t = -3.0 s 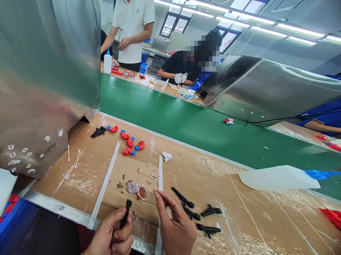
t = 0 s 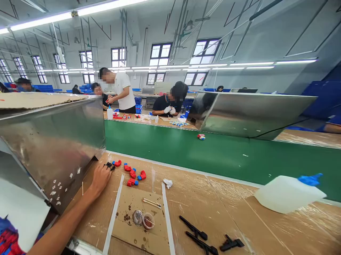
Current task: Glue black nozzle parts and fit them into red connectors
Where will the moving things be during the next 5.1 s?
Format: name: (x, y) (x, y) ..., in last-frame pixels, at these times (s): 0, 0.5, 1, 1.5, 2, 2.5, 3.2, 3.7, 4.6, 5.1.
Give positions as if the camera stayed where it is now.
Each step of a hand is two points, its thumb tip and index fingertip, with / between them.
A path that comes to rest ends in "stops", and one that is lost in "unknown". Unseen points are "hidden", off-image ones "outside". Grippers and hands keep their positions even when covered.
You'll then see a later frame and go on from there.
black plastic nozzle: (193, 228) (193, 229) outside outside (136, 252) stops
thin wooden glue applicator stick: hidden hidden hidden (151, 223) (146, 217) (153, 217) (156, 222) (154, 223) (144, 233) (143, 232)
left hand: (112, 171)/(109, 172) (122, 190)/(116, 186) outside (133, 246)/outside (132, 239)/outside (133, 236)/outside stops

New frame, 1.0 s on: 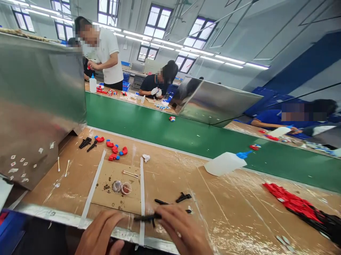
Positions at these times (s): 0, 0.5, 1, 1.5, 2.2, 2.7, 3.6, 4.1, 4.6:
black plastic nozzle: (148, 218) (113, 217) (113, 212) stops
thin wooden glue applicator stick: hidden (129, 190) (124, 185) (131, 185) (132, 188) (131, 189) (122, 198) stops
left hand: (124, 239)/(126, 217) (111, 210)/(113, 226) (110, 204)/(113, 218) (111, 202)/(115, 215) stops
right hand: (160, 219)/(154, 208) (134, 196)/(133, 191) (130, 191)/(125, 186) (135, 190)/(134, 185) (138, 194)/(138, 189) (136, 195)/(137, 190) (127, 204)/(126, 197) (126, 203)/(125, 196) (126, 206)/(124, 199)

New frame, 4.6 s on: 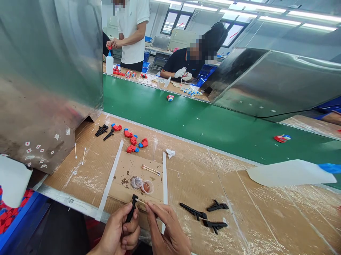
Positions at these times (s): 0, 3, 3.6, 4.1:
black plastic nozzle: (132, 208) hidden (122, 231) (119, 234)
red connector with blue tip: (143, 143) (115, 160) (113, 218) (115, 217)
left hand: (131, 202)/(135, 216) (115, 157)/(124, 150) (111, 213)/(118, 196) (113, 212)/(120, 200)

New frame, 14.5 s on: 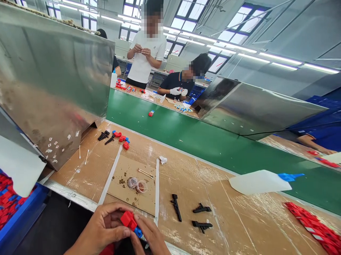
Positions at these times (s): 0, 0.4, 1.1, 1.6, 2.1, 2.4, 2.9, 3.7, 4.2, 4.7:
black plastic nozzle: (176, 207) (176, 207) (169, 212) (124, 202) (125, 196) (128, 196) stops
red connector with blue tip: (131, 222) (94, 173) stops
thin wooden glue applicator stick: hidden hidden hidden (147, 191) (140, 185) (146, 183) (149, 185) (144, 185) (147, 192) (139, 195)
left hand: (130, 233)/(133, 214) (96, 181)/(95, 171) (132, 224)/(137, 212) (125, 198)/(129, 208) (125, 196)/(129, 205) (127, 196)/(131, 207) (128, 196)/(131, 208) stops
right hand: (133, 227)/(134, 217) (169, 218)/(177, 208) (175, 223)/(172, 219) (154, 198)/(152, 192) (145, 190)/(141, 183) (149, 188)/(149, 183) (155, 189)/(156, 186) (148, 189)/(148, 185) (153, 199)/(155, 193) (143, 202)/(144, 195)

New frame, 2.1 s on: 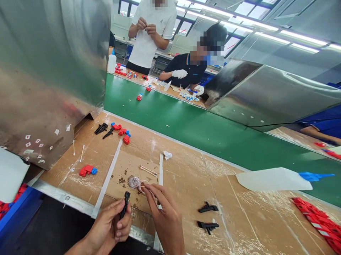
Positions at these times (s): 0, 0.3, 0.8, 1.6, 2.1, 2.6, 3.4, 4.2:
thin wooden glue applicator stick: (142, 187) (149, 185) (152, 187) (147, 187) (151, 196) (141, 200) stops
right hand: (148, 193)/(143, 185) (152, 191)/(152, 186) (159, 192)/(160, 187) (152, 192)/(151, 188) (157, 204)/(159, 198) (146, 208)/(147, 201) stops

